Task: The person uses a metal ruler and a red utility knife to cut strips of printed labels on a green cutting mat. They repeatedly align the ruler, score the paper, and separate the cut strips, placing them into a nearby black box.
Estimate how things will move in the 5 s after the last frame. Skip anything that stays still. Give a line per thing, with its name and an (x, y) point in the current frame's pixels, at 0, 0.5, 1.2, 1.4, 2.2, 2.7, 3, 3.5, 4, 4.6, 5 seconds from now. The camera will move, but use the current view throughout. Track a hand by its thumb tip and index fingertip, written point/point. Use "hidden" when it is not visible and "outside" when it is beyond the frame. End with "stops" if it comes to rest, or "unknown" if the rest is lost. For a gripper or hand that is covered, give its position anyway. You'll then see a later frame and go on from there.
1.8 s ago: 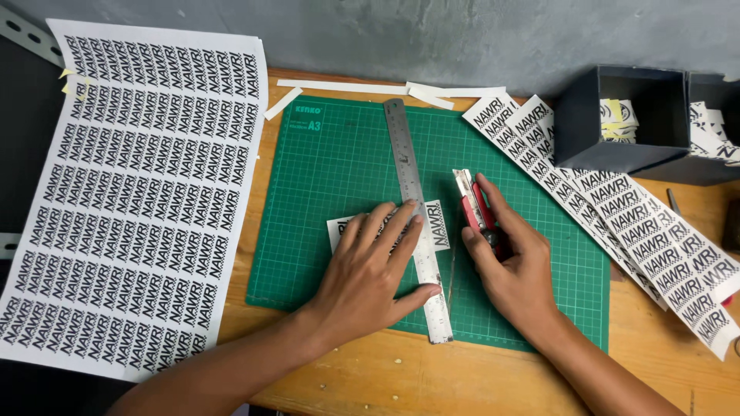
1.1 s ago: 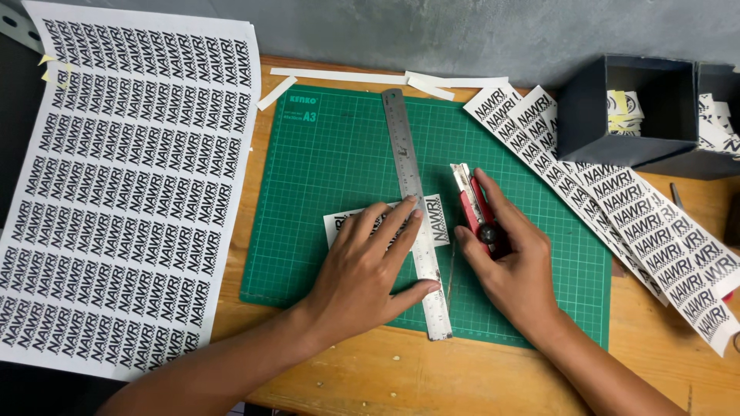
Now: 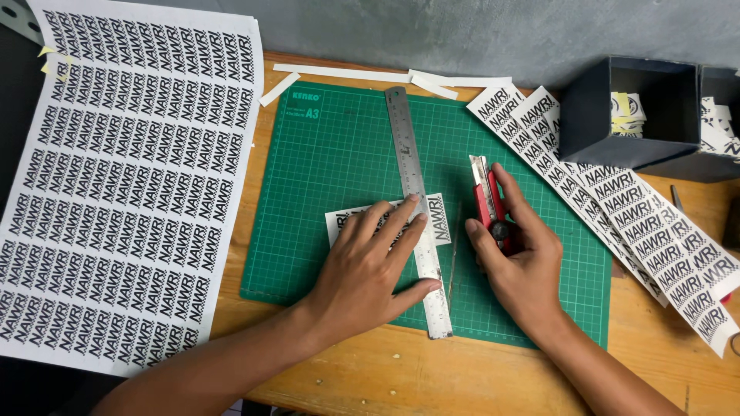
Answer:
red utility knife: (489, 206) (487, 206) (456, 233) (453, 230) (439, 229) (443, 254) (444, 265) (445, 268) (462, 283) (482, 280) (465, 271)
left hand: (440, 283)/(424, 219) (440, 284)/(424, 218) (435, 286)/(421, 227) (435, 290)/(421, 228) (431, 292)/(413, 240) (436, 287)/(420, 228) (436, 285)/(421, 228) (435, 284)/(420, 229) (442, 289)/(424, 227) (440, 290)/(431, 227) (441, 289)/(432, 226)
right hand: (468, 222)/(495, 166) (467, 222)/(502, 164) (455, 252)/(457, 208) (454, 249)/(453, 204) (453, 256)/(445, 204) (451, 291)/(452, 239) (453, 301)/(454, 248) (454, 310)/(457, 251) (464, 310)/(465, 253) (484, 299)/(477, 244) (470, 286)/(448, 237)

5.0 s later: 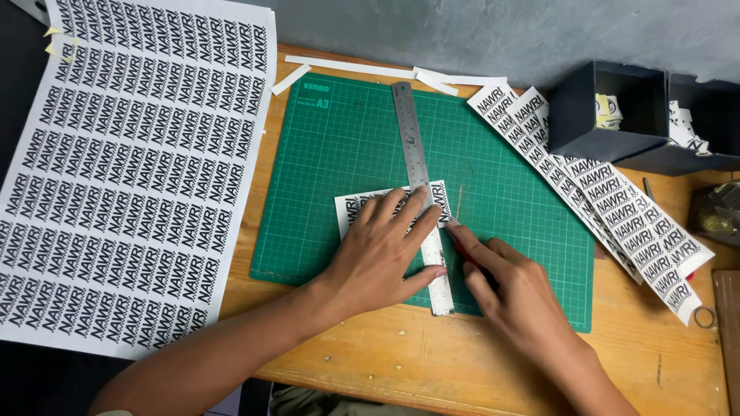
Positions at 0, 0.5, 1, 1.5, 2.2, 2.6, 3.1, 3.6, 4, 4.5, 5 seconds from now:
metal ruler: (422, 196) (426, 195) (425, 198) (425, 198) (425, 198) (425, 198) (423, 200) (407, 205) (409, 200) (410, 197) (410, 193)
red utility knife: (467, 253) (498, 243) (638, 206) (688, 188) (685, 188) (516, 232) (473, 200) (473, 208) stops
short strip of printed labels: (373, 206) (373, 206) (373, 206) (373, 206) (373, 206) (373, 206) (378, 212) (387, 211) stops
single NAWRI label: (441, 201) (485, 179) (664, 127) (727, 126) (714, 126) hidden hidden hidden hidden hidden hidden
left hand: (446, 269)/(438, 210) (466, 270)/(486, 206) (578, 239)/(647, 160) (622, 215)/(693, 138) (623, 209)/(693, 133) (477, 249)/(513, 179) (443, 268)/(434, 209) (422, 269)/(413, 212) (428, 265)/(414, 203) (430, 261)/(414, 202) (429, 258)/(414, 200)
right hand: (471, 266)/(451, 222) (496, 254)/(491, 205) (634, 216)/(654, 161) (678, 202)/(704, 148) (676, 201)/(708, 145) (512, 249)/(516, 192) (463, 216)/(475, 167) (464, 222)/(472, 175) stops

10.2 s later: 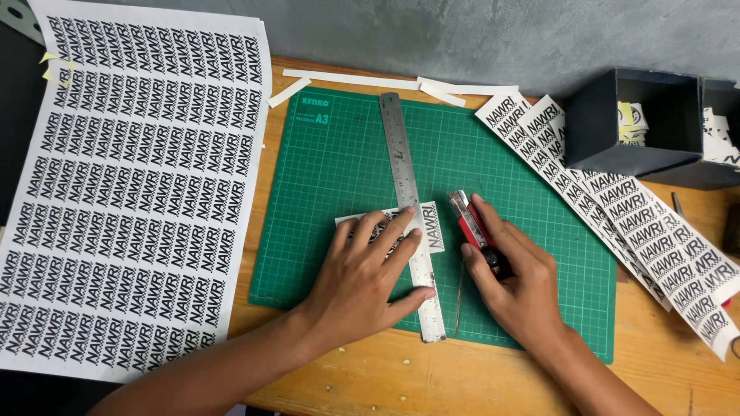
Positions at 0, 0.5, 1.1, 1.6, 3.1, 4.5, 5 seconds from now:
red utility knife: (475, 232) (475, 233) (475, 232) (475, 233) (443, 241) (439, 284) (486, 302)
single NAWRI label: (431, 226) (431, 226) (431, 226) (431, 226) (431, 226) (448, 230) (455, 246)
left hand: (435, 289)/(417, 236) (436, 291)/(416, 237) (436, 289)/(416, 237) (436, 289)/(416, 237) (422, 294)/(414, 244) (421, 293)/(413, 248) (424, 295)/(433, 255)
right hand: (466, 248)/(474, 198) (466, 247)/(474, 199) (466, 248)/(474, 199) (466, 248)/(473, 199) (438, 260)/(439, 211) (448, 320)/(449, 261) (482, 324)/(494, 262)

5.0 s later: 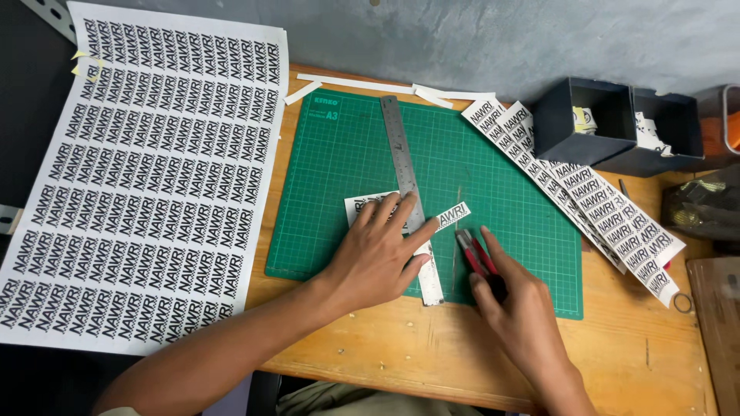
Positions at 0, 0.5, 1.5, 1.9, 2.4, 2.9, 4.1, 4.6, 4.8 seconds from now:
red utility knife: (479, 261) (487, 255) (554, 213) (650, 188) (649, 187) (504, 230) (466, 207) stops
short strip of printed labels: (371, 209) (371, 209) (371, 209) (371, 209) (371, 209) (379, 214) (398, 211) stops
single NAWRI label: (451, 215) (464, 223) (550, 162) (674, 145) (682, 135) hidden hidden hidden hidden
left hand: (428, 256)/(435, 221) (425, 254)/(450, 228) (496, 245)/(546, 175) (603, 212)/(667, 148) (614, 203)/(674, 139) (429, 274)/(426, 211) (431, 259)/(414, 206) stops
right hand: (477, 280)/(483, 229) (490, 270)/(481, 220) (551, 224)/(544, 173) (652, 198)/(658, 155) (647, 207)/(654, 164) (506, 249)/(504, 198) (458, 220)/(464, 177) stops

